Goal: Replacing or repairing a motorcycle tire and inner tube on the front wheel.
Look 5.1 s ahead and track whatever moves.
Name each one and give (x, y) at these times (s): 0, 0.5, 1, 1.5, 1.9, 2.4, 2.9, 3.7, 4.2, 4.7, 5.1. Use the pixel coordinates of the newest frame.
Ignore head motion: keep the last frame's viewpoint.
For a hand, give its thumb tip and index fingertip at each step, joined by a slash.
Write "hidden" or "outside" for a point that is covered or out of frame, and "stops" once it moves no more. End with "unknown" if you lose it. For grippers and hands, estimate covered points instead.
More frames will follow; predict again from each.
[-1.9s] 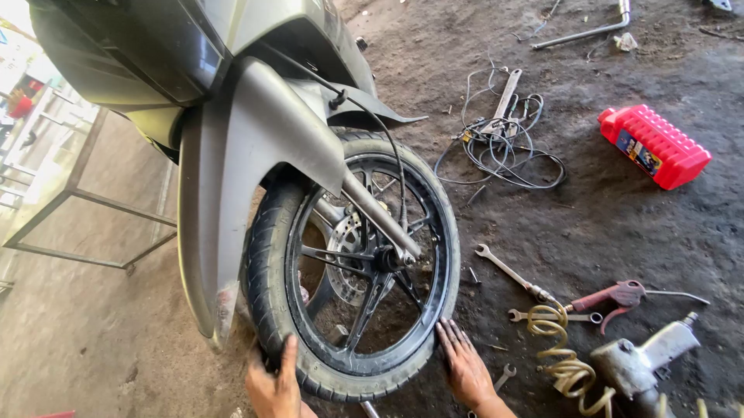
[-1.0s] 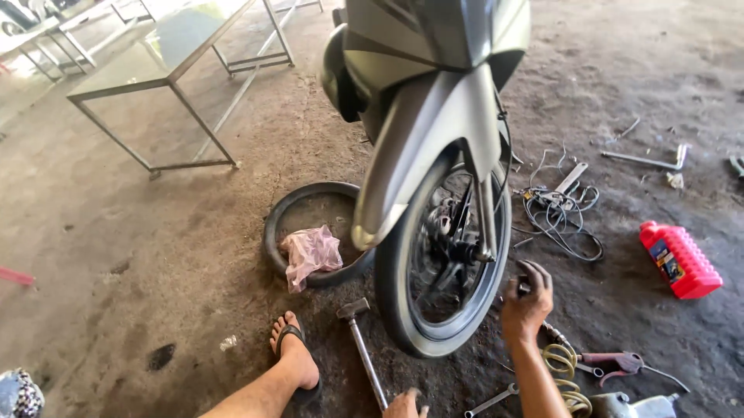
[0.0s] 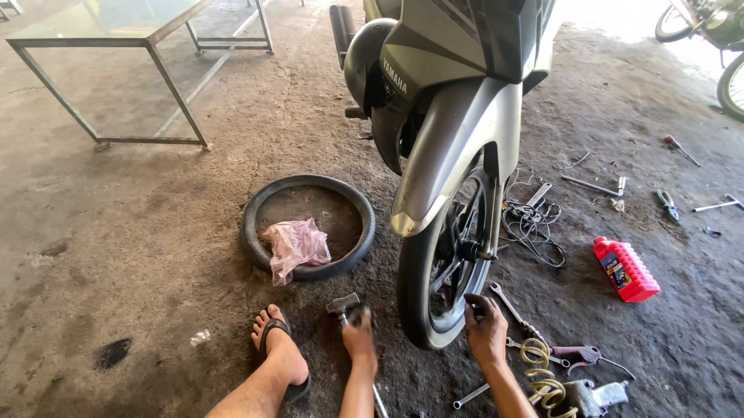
motorcycle front wheel with tire: (448, 250) (448, 250) (465, 259) (467, 254) (466, 254) (469, 251) (472, 239) stops
silver front fender: (451, 149) (452, 144) (467, 146) (478, 144) (479, 142) (483, 138) (498, 129) (501, 127) (502, 124) (490, 128) (490, 128)
left hand: (367, 311)/(364, 311) (394, 208)/(395, 205) (488, 215)/(466, 214) (522, 212)/(499, 212) (526, 214)/(499, 207) (521, 210)/(514, 213) (490, 212)/(489, 205) (480, 219)/(478, 214) (467, 221)/(469, 217) (404, 240)/(402, 241) (400, 269)/(399, 271)
right hand: (467, 307)/(466, 298) (484, 235)/(481, 221) (503, 219)/(509, 203) (530, 215)/(537, 190) (535, 217)/(542, 188) (535, 219)/(562, 183) (573, 207)/(598, 170) (577, 205)/(603, 169) (578, 205)/(603, 169) (550, 243)/(576, 213) (539, 251)/(572, 218)

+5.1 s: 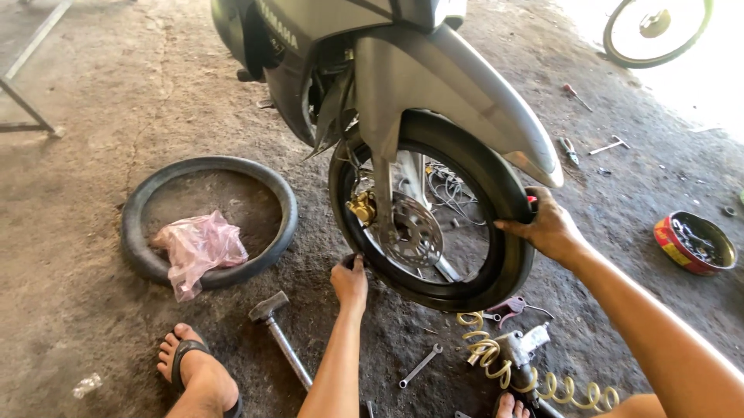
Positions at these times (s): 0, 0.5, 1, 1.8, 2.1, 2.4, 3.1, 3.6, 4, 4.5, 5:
motorcycle front wheel with tire: (430, 212) (436, 211) (433, 211) (435, 212) (435, 214) (440, 222) (432, 234) (435, 238) (422, 233) (403, 226) (408, 225)
left hand: (358, 255)/(357, 256) (364, 264)/(362, 265) (364, 265)/(362, 267) (366, 268)/(361, 268) (368, 258)/(368, 260) (392, 222)/(398, 220) (409, 237)/(374, 219) (404, 265)/(348, 224) (382, 264)/(353, 256) (379, 315)/(343, 288) (383, 308)/(344, 298)
right hand: (499, 226)/(527, 189) (501, 223)/(530, 187) (497, 220)/(524, 187) (500, 222)/(527, 189) (499, 256)/(507, 241) (482, 295)/(501, 277) (467, 319)/(461, 309) (426, 326)/(422, 328) (415, 335)/(400, 340) (414, 328)/(399, 332) (415, 327)/(400, 331)

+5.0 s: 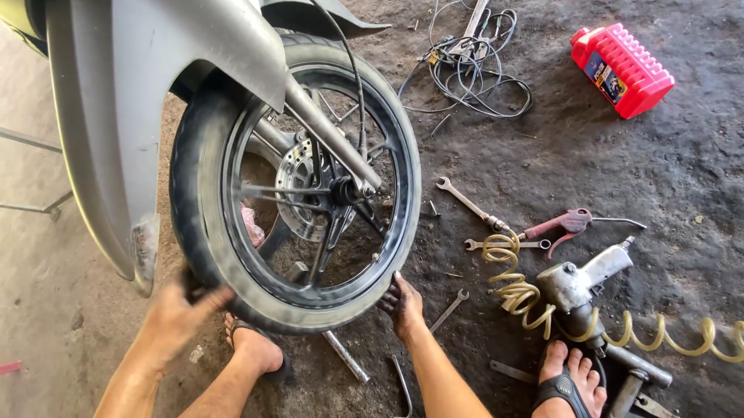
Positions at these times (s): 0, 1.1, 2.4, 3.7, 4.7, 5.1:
left hand: (244, 304)/(231, 293) (229, 292)/(220, 271) (254, 314)/(237, 301) (228, 278)/(213, 261) (267, 303)/(233, 258) (267, 304)/(236, 264)
right hand: (398, 273)/(387, 278) (399, 270)/(390, 274) (401, 269)/(391, 273) (401, 270)/(390, 276) (383, 257)/(387, 263) (380, 258)/(381, 281)

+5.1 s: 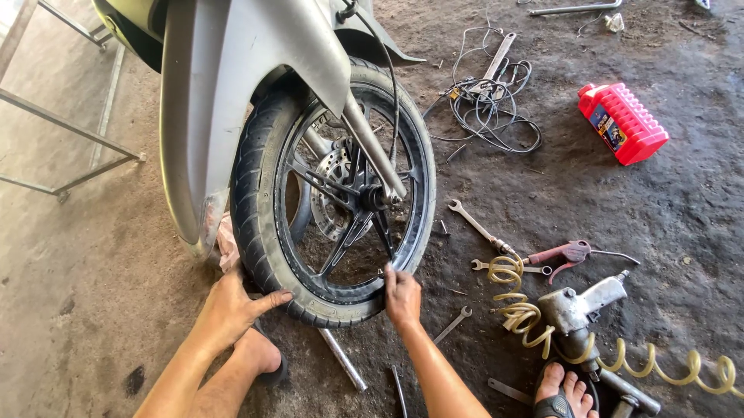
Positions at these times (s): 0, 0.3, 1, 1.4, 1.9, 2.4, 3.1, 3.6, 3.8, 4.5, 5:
motorcycle front wheel with tire: (334, 195) (335, 196) (337, 197) (340, 196) (332, 202) (316, 199) (335, 210) (341, 215) (331, 231) stops
yellow coiled air hose: (517, 310) (517, 310) (517, 310) (528, 300) (505, 330) stops
small combination wrench: (452, 325) (452, 325) (452, 325) (452, 325) (452, 325) (447, 325) (469, 342) (433, 339) stops
left hand: (290, 295)/(261, 255) (294, 294)/(257, 256) (291, 291)/(259, 247) (282, 272)/(263, 278) (288, 273)/(269, 246) (289, 278)/(284, 264) (292, 275)/(267, 246) (293, 272)/(298, 237) (320, 265)/(329, 236) (324, 268)/(330, 231) (319, 263)/(325, 240)
right hand: (389, 266)/(387, 288) (394, 263)/(390, 275) (402, 256)/(407, 255) (497, 249)/(513, 237) (471, 285)/(472, 289) (456, 285)/(471, 298) (472, 289)/(479, 298) (373, 232)/(384, 204) (328, 269)/(340, 227) (334, 272)/(338, 228) (335, 271)/(335, 228)

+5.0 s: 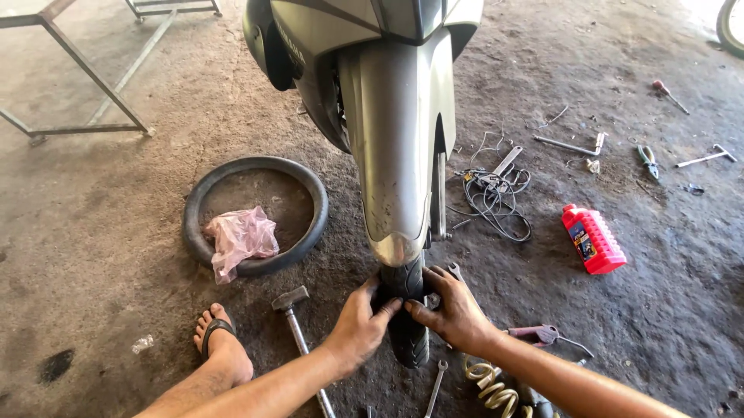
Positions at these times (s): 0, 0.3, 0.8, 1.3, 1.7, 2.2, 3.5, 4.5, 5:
motorcycle front wheel with tire: (408, 275) (409, 274) (414, 270) (407, 278) (403, 281) (392, 255) (396, 245) stops
left hand: (398, 298)/(392, 278) (398, 300)/(386, 281) (392, 288)/(396, 277) (389, 306)/(382, 288) (380, 312)/(366, 300) (352, 281)/(315, 294) (359, 249)/(334, 264) stops
right hand: (410, 309)/(409, 270) (408, 307)/(409, 270) (403, 296)/(404, 262) (401, 316)/(402, 269) (396, 316)/(395, 273) (438, 335)/(439, 321) (413, 305)/(408, 296) (394, 320)/(389, 312) (394, 319)/(389, 312)

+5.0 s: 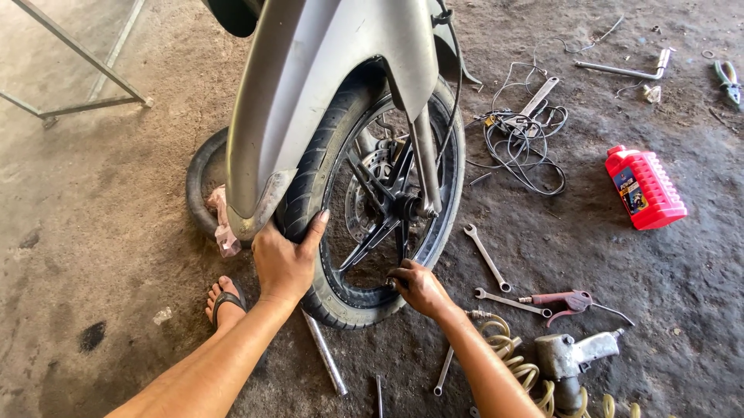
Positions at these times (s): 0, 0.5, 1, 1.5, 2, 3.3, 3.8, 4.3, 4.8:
motorcycle front wheel with tire: (374, 203) (375, 205) (374, 206) (376, 202) (374, 206) (376, 205) (374, 205) (391, 210) (389, 226)
left hand: (324, 215)/(304, 228) (325, 219)/(301, 229) (324, 219)/(300, 222) (323, 221)/(303, 227) (324, 219)/(298, 224) (324, 220)/(302, 230) (323, 220)/(300, 221) (308, 237)/(315, 216) (365, 288)/(371, 251)
right hand: (394, 282)/(389, 274) (394, 281)/(390, 273) (394, 283)/(392, 272) (394, 277)/(391, 274) (393, 272)/(389, 277) (388, 277)/(390, 271) (393, 262)/(390, 254) (367, 258)/(372, 239) (369, 292)/(380, 246)

